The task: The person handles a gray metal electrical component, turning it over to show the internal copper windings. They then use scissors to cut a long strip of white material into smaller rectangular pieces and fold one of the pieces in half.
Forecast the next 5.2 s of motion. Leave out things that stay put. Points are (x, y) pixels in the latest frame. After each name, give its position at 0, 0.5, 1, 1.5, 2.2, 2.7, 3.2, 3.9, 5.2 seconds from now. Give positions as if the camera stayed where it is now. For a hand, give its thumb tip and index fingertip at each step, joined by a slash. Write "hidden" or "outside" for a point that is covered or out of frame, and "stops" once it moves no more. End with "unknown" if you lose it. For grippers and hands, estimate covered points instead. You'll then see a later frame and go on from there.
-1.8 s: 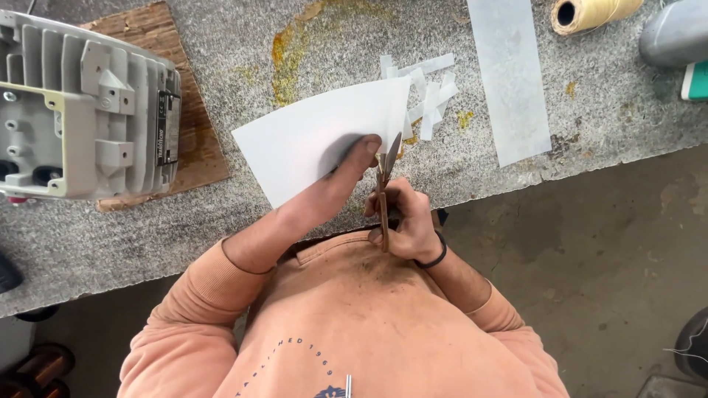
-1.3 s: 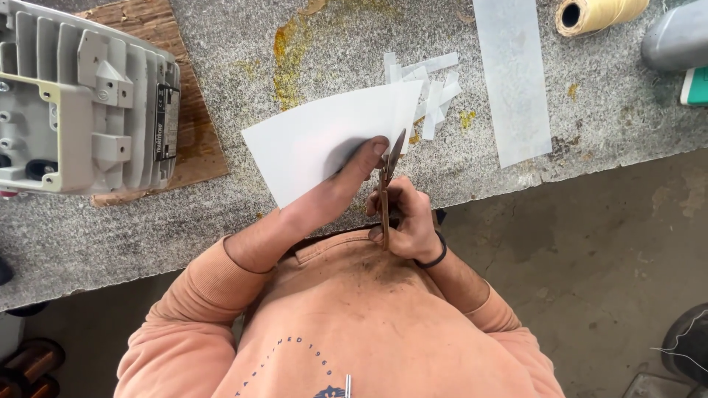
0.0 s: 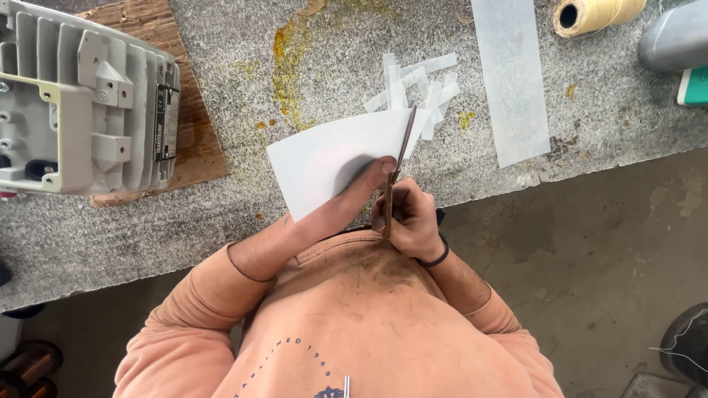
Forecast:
copper-handled scissors: (392, 178) (422, 164) (393, 177) (386, 180) (386, 181) (386, 179) (389, 180) (421, 166) (388, 176)
white insulation sheet: (337, 155) (342, 214) (315, 126) (341, 133) (343, 134) (338, 133) (345, 152) (354, 194) (355, 116)
left hand: (389, 167)/(389, 182) (375, 232)/(379, 207) (357, 146)/(364, 145) (375, 148)/(380, 139) (375, 149)/(381, 147) (375, 150)/(381, 147) (380, 165)/(381, 159) (378, 215)/(378, 193) (377, 139)/(379, 128)
right hand: (374, 214)/(386, 201) (385, 209)/(401, 188) (375, 234)/(383, 191) (365, 235)/(379, 194) (367, 237)/(380, 195) (371, 216)/(382, 202) (375, 213)/(385, 201) (385, 205)/(402, 189) (367, 230)/(382, 194)

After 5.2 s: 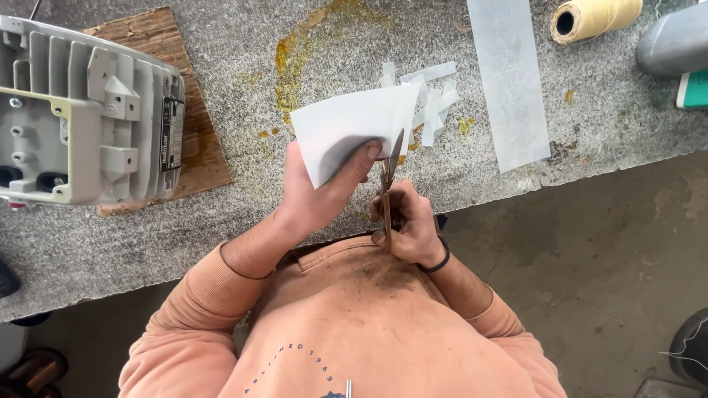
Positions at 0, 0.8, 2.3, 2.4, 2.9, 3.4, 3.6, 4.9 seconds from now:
copper-handled scissors: (387, 182) (389, 177) (390, 185) (389, 186) (390, 184) (390, 181) (394, 180) (439, 161)
white insulation sheet: (352, 126) (352, 131) (358, 115) (366, 119) (372, 124) (370, 126) (377, 136) (376, 191)
left hand: (374, 148)/(376, 136) (379, 152)/(378, 139) (376, 144)/(382, 140) (383, 147)/(387, 143) (386, 149)/(387, 146) (386, 150)/(388, 145) (389, 159)/(391, 154) (376, 213)/(380, 204)
right hand: (367, 236)/(382, 200) (376, 219)/(385, 204) (372, 238)/(383, 198) (371, 237)/(382, 198) (370, 238)/(381, 197) (374, 219)/(385, 204) (376, 221)/(386, 202) (398, 204)/(415, 186)

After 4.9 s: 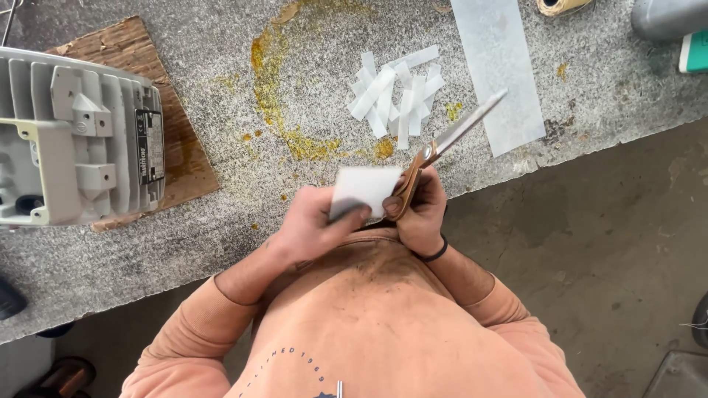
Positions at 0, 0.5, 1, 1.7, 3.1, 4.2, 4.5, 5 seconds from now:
copper-handled scissors: (427, 155) (375, 182) (377, 184) (377, 182) (380, 183) (383, 168) (370, 181) (368, 182)
white insulation sheet: (363, 190) (344, 119) (356, 127) (356, 129) (352, 151) (337, 135) (332, 109) (350, 124)
left hand: (365, 213)/(368, 203) (357, 152)/(361, 145) (365, 154)/(367, 144) (366, 154)/(368, 144) (369, 176)/(369, 172) (339, 158)/(345, 143) (334, 136)/(339, 123) (347, 148)/(352, 138)
right hand: (388, 202)/(404, 182) (360, 240)/(370, 193) (363, 238)/(371, 195) (363, 238)/(372, 196) (368, 218)/(375, 201) (371, 212)/(377, 192) (359, 236)/(365, 198) (356, 239)/(366, 197)

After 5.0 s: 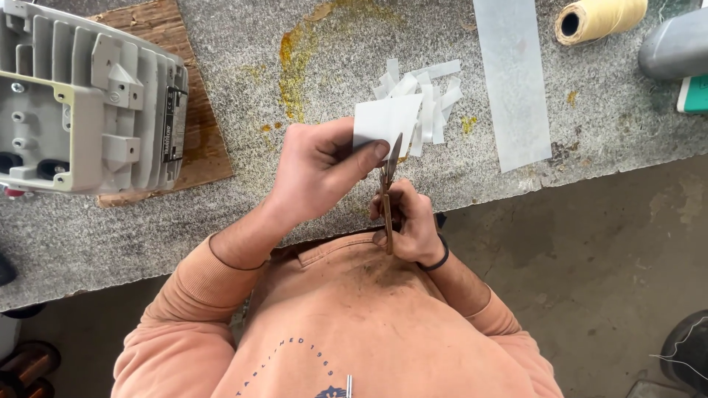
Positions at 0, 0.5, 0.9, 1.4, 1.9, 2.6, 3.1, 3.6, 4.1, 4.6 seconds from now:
white insulation sheet: (385, 123) (385, 124) (384, 122) (388, 127) (381, 136) (376, 143) (337, 96) (371, 108) stops
left hand: (380, 146)/(385, 137) (379, 145)/(386, 135) (382, 145)/(384, 142) (382, 151)/(385, 149) (383, 161)/(383, 161) (380, 163)/(383, 160) (345, 130)/(350, 127) (359, 140)/(360, 139) (358, 142)/(356, 145) (361, 144)/(351, 153)
right hand: (370, 238)/(381, 198) (372, 236)/(381, 197) (369, 234)/(382, 202) (375, 228)/(385, 204) (373, 226)/(385, 203) (376, 211)/(386, 198) (365, 229)/(378, 199) stops

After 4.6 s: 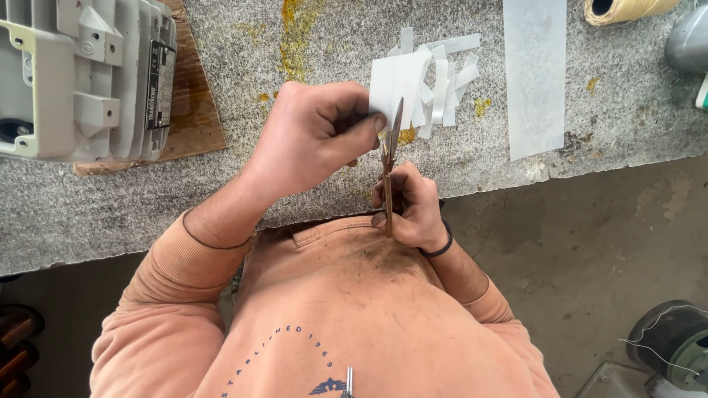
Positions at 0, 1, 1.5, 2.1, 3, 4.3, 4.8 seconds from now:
copper-handled scissors: (388, 161) (388, 162) (392, 165) (399, 158) (384, 169) (387, 163) (444, 217)
white insulation sheet: (395, 86) (396, 105) (398, 121) (392, 122) (381, 94) (380, 114) (468, 183)
left hand: (380, 121)/(368, 130) (381, 136)/(370, 141) (385, 154)/(379, 156) (384, 151)/(382, 153) (378, 131)/(375, 127) (380, 151)/(371, 153) (448, 220)/(438, 213)
right hand: (368, 214)/(386, 185) (372, 210)/(385, 189) (376, 212)/(387, 190) (382, 198)/(393, 189) (370, 223)/(385, 192) (379, 209)/(388, 192) (403, 246)/(418, 232)

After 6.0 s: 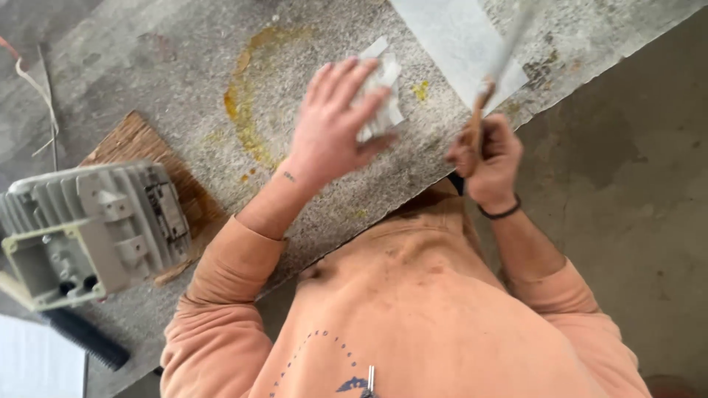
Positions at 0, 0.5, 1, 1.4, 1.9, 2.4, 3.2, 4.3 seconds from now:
copper-handled scissors: (486, 91) (452, 93) (417, 98) (400, 54) (386, 50) stops
pile of white strips: (376, 94) (333, 92) (283, 104) (271, 104) (271, 104) (271, 104) (271, 104) hidden
small white strip: hidden hidden hidden hidden (307, 125) (315, 164) (337, 224) (328, 238)
left hand: (391, 133)/(383, 90) (362, 148)/(358, 86) (343, 126)/(327, 89) (271, 132)/(257, 95) (293, 136)/(282, 117) (303, 175)/(296, 164) (330, 231)/(329, 219) (315, 239)/(309, 236)
right hand: (461, 140)/(472, 134) (437, 142)/(448, 137) (415, 143)/(427, 139) (414, 100)/(432, 74) (329, 145)/(326, 119) (330, 159)/(329, 149) (346, 227)/(337, 211) (343, 233)/(344, 228)

